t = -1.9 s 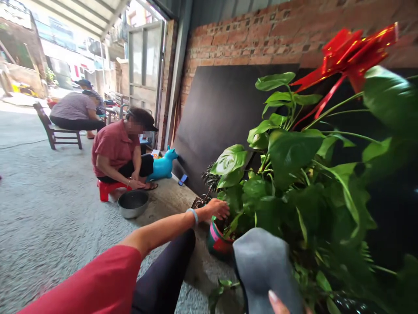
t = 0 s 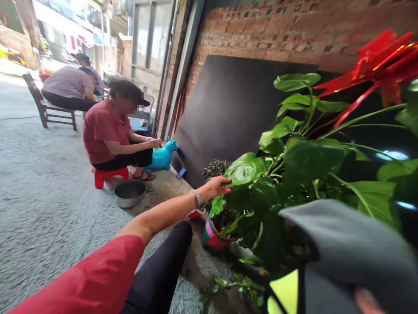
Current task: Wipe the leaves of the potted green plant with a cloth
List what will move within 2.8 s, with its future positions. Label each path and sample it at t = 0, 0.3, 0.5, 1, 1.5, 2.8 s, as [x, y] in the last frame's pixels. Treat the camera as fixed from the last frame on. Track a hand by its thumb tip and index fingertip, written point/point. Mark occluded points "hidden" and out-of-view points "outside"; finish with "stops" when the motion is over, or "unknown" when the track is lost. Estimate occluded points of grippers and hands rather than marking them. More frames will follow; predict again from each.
gray and yellow cloth: hidden [276, 214] [294, 242] [281, 247] [231, 274] [241, 311]

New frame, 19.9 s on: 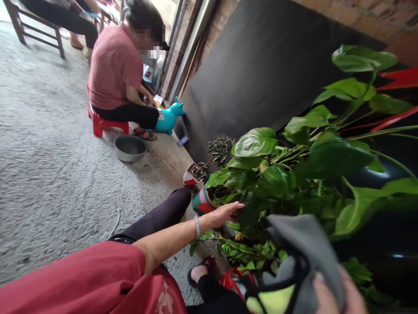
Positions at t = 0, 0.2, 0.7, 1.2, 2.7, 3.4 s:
gray and yellow cloth: [299, 266] [284, 239] [307, 238] [316, 258] [330, 199] [245, 228]
left hand: [239, 204]/[245, 208] [242, 207]/[248, 209] [242, 210]/[248, 211] [241, 211]/[246, 212] [236, 153]/[236, 156] [235, 165]/[233, 167]
right hand: [306, 264]/[322, 262] [289, 238]/[300, 234] [305, 239]/[320, 236] [311, 252]/[327, 253] [324, 205]/[373, 205] [254, 196]/[250, 190]

